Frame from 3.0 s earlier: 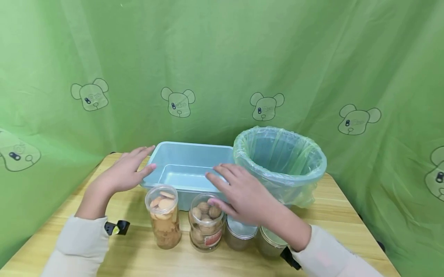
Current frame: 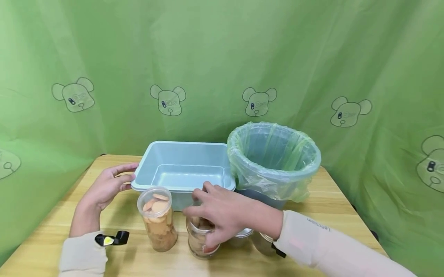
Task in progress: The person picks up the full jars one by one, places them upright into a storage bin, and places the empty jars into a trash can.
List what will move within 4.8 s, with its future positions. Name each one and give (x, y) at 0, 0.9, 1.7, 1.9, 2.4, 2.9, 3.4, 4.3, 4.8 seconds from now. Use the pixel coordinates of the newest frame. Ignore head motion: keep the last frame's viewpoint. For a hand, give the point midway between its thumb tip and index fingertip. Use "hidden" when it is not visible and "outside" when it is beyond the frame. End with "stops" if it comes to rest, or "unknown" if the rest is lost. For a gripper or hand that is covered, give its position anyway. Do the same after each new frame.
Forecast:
clear jar of walnuts with red label: (203, 230) (204, 221) (201, 183) (199, 171) (196, 158) (199, 155) (198, 163) (199, 170) (200, 173)
right hand: (206, 230) (209, 219) (202, 166) (200, 155) (197, 142) (200, 142) (199, 152) (201, 164) (202, 169)

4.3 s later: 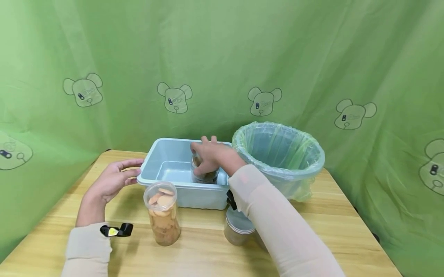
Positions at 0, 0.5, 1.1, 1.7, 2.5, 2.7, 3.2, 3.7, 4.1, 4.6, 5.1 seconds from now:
right hand: (206, 162) (206, 167) (206, 166) (198, 162) (180, 177) (171, 184) (155, 199) (156, 204) (156, 203) (156, 204) (159, 207)

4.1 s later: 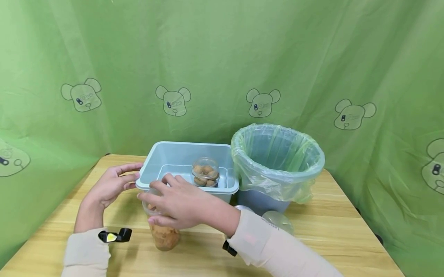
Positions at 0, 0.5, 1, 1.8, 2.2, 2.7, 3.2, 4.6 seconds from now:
tall clear jar of biscuits: (162, 221) (163, 221) (162, 221) (164, 226) (162, 217) (160, 196) (165, 167) (173, 166)
right hand: (155, 207) (155, 208) (158, 212) (161, 216) (158, 208) (154, 187) (160, 151) (170, 155)

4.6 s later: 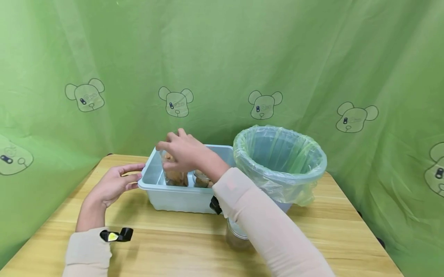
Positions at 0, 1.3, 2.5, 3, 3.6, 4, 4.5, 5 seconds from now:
right hand: (172, 156) (178, 163) (177, 151) (185, 144) (221, 138) (260, 134) (302, 144) (332, 146)

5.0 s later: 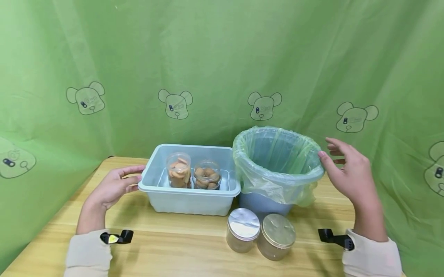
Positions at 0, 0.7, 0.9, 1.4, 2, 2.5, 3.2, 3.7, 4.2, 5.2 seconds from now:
empty clear jar with silver lid: (243, 230) (243, 230) (243, 230) (243, 230) (243, 230) (243, 230) (245, 228) (244, 234) (244, 237) (253, 214)
left hand: (156, 172) (155, 170) (155, 163) (197, 166) (237, 194) (253, 223) (264, 230) (264, 235) (264, 239) (271, 213)

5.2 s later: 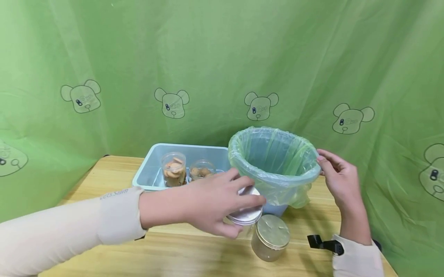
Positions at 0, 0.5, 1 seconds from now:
empty clear jar with silver lid: (242, 215) (235, 189) (226, 155)
left hand: (264, 214) (257, 182) (248, 147)

